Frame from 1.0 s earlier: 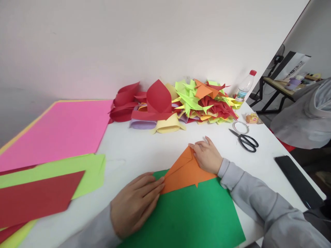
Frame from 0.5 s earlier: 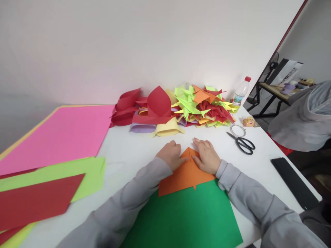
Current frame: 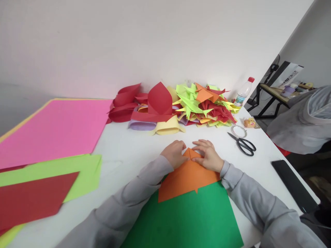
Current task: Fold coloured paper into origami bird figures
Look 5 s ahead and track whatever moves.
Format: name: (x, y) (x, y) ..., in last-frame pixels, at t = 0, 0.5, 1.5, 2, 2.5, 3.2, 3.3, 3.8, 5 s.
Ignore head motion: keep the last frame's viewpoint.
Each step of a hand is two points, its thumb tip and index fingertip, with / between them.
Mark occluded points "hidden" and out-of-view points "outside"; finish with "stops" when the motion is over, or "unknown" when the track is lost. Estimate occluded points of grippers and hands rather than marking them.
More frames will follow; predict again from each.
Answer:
orange paper origami piece: (188, 178) (193, 177) (192, 180) (192, 178) (192, 176) (191, 180) (191, 179) (192, 178) (180, 157)
left hand: (187, 157)/(186, 151) (197, 153)/(194, 155) (193, 145)/(191, 153) (195, 147)/(191, 151) (196, 147)/(190, 153) (197, 151)/(194, 155) (197, 151)/(194, 154) (197, 150)/(192, 155) (179, 132)/(171, 139)
right hand: (192, 160)/(191, 151) (195, 149)/(194, 155) (193, 153)/(195, 158) (194, 151)/(196, 157) (195, 149)/(200, 158) (195, 154)/(200, 161) (195, 154)/(200, 161) (195, 154)/(203, 161) (203, 145)/(212, 154)

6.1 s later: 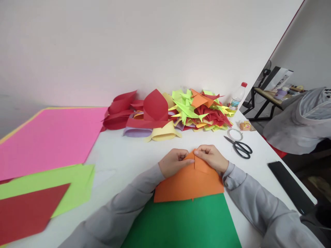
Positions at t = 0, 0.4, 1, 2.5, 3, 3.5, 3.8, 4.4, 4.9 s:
orange paper origami piece: (192, 180) (196, 176) (200, 171) (196, 152) (198, 160) (195, 149) (197, 148) (199, 155) (198, 154)
left hand: (196, 161)/(185, 164) (197, 166)/(189, 171) (187, 159)/(179, 169) (190, 144)/(189, 148) (188, 146)/(182, 140) (185, 144)/(180, 142) (185, 151)/(187, 146) (182, 150)/(184, 145) (182, 150)/(183, 144)
right hand: (193, 152)/(196, 159) (197, 148)/(198, 152) (200, 146)/(202, 150) (197, 166)/(187, 140) (206, 143)/(191, 143) (201, 149)/(198, 144) (203, 147)/(199, 142) (207, 146)/(204, 142) (206, 145)/(204, 143)

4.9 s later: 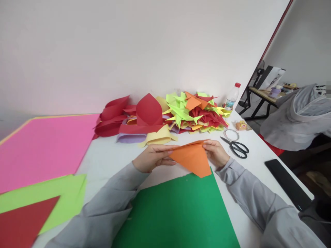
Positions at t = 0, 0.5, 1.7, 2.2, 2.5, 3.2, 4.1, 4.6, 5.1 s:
orange paper origami piece: (194, 157) (196, 156) (182, 178) (182, 183) (184, 185) (183, 183) (187, 184) stops
left hand: (176, 153)/(178, 147) (176, 154)/(179, 151) (181, 155)/(176, 147) (179, 163)/(182, 157) (178, 160)/(183, 160) (179, 159)/(181, 156) (178, 168)/(182, 166) (179, 166)/(182, 166) (179, 164)/(183, 160)
right hand: (202, 147)/(199, 145) (206, 143)/(200, 144) (193, 166)/(193, 158) (191, 167)/(189, 160) (192, 166)/(190, 165) (188, 164)/(185, 162) (190, 164)/(192, 169) (191, 171)/(196, 171) (191, 169)/(196, 170)

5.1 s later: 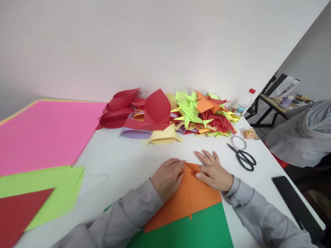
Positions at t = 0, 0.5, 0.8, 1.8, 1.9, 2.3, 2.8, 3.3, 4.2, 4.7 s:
left hand: (183, 169)/(187, 165) (181, 170)/(188, 161) (183, 176)/(194, 166) (179, 178)/(193, 170) (179, 178)/(193, 170) (178, 178)/(194, 169) (178, 177)/(193, 169) (181, 176)/(194, 168) (183, 174)/(191, 167) (185, 177)/(193, 170)
right hand: (195, 176)/(198, 177) (193, 180)/(193, 173) (193, 182)/(195, 173) (197, 184)/(196, 174) (197, 184)/(196, 174) (197, 183)/(196, 176) (198, 182)/(196, 176) (197, 184)/(196, 182) (195, 186)/(197, 184) (198, 184)/(201, 185)

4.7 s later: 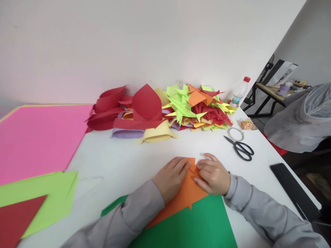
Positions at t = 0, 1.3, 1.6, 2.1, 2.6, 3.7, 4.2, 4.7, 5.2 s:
orange paper origami piece: (188, 189) (190, 189) (189, 188) (189, 189) (190, 188) (190, 186) (191, 187) (187, 186) (185, 179)
left hand: (182, 173)/(190, 165) (186, 185)/(194, 176) (183, 176)/(191, 171) (185, 175)/(189, 166) (185, 176)/(189, 167) (188, 182)/(195, 171) (187, 183)/(195, 174) (174, 173)/(184, 159) (178, 171)/(180, 165)
right hand: (195, 178)/(198, 179) (192, 180)/(192, 169) (192, 180)/(191, 169) (186, 177)/(187, 162) (191, 172)/(194, 161) (198, 178)/(197, 172) (208, 175)/(209, 180) (203, 180)/(200, 174) (191, 193)/(186, 179)

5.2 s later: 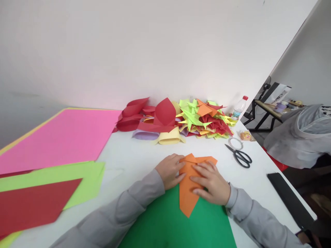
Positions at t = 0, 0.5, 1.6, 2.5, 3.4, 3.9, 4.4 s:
orange paper origami piece: (190, 178) (195, 162) (200, 161) stops
left hand: (184, 172)/(186, 166) (182, 176)/(185, 169) (181, 175)/(188, 172) (180, 180)/(188, 173) (190, 191)/(191, 169) (190, 190)/(194, 171) (190, 193)/(197, 177)
right hand: (195, 189)/(191, 178) (201, 180)/(198, 168) (191, 185)/(190, 179) (185, 190)/(192, 190) (196, 186)/(195, 178) (198, 190)/(195, 181) (202, 185)/(202, 182)

